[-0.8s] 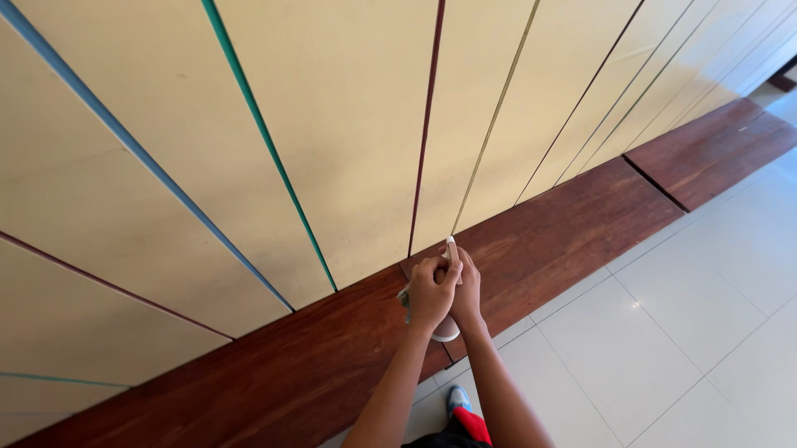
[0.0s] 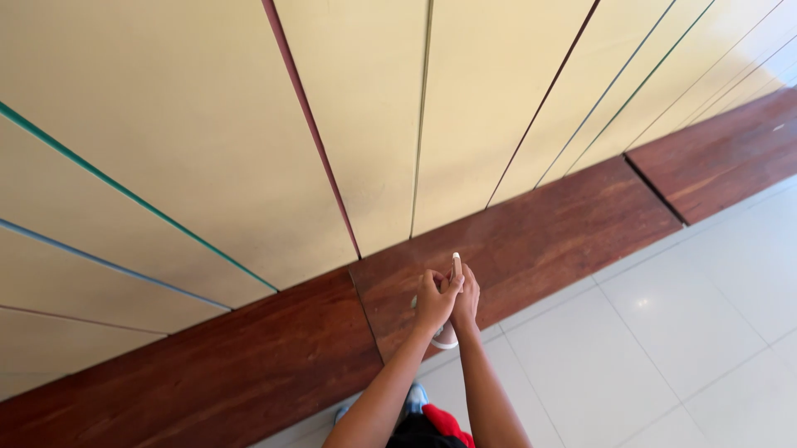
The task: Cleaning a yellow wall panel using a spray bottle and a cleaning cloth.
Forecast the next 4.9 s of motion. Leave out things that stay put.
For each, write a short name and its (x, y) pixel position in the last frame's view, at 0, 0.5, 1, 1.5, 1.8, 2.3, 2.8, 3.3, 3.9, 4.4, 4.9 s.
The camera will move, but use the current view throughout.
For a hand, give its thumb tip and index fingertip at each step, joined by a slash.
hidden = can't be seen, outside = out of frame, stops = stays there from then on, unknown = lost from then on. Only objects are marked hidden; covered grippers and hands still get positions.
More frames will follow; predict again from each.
pinkish-beige spray bottle: (451, 306) (399, 258) (238, 224) (297, 256) (404, 280) (454, 258) (469, 257) (469, 257) (469, 257) hidden hidden
gray-blue cleaning cloth: (416, 304) (342, 265) (127, 242) (269, 279) (391, 305) (456, 299) (448, 296) (359, 316) (136, 389) outside outside
left hand: (463, 278)/(443, 281) (407, 229)/(389, 231) (186, 207)/(189, 199) (300, 236)/(305, 236) (414, 267)/(411, 264) (475, 275)/(474, 271) (460, 303)/(446, 284) (351, 319)/(354, 301) (121, 399)/(119, 393) outside outside
right hand: (445, 273)/(450, 258) (392, 230)/(397, 225) (218, 188)/(223, 172) (288, 238)/(284, 211) (398, 277)/(408, 253) (467, 269)/(468, 259) (466, 283)/(478, 266) (375, 318)/(368, 307) (152, 376)/(151, 364) (25, 358)/(7, 348) outside

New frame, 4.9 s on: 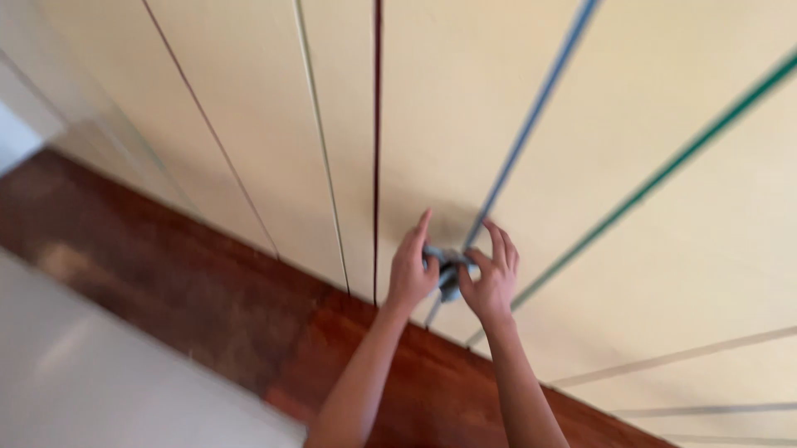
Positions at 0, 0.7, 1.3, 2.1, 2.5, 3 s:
gray-blue cleaning cloth: (448, 269) (349, 225) (336, 171) outside outside outside
left hand: (426, 260)/(428, 215) (334, 189)/(345, 178) (329, 173)/(330, 153) outside outside (542, 24)/outside
right hand: (459, 265)/(463, 256) (371, 231)/(378, 219) (358, 182)/(364, 163) outside outside (552, 23)/outside

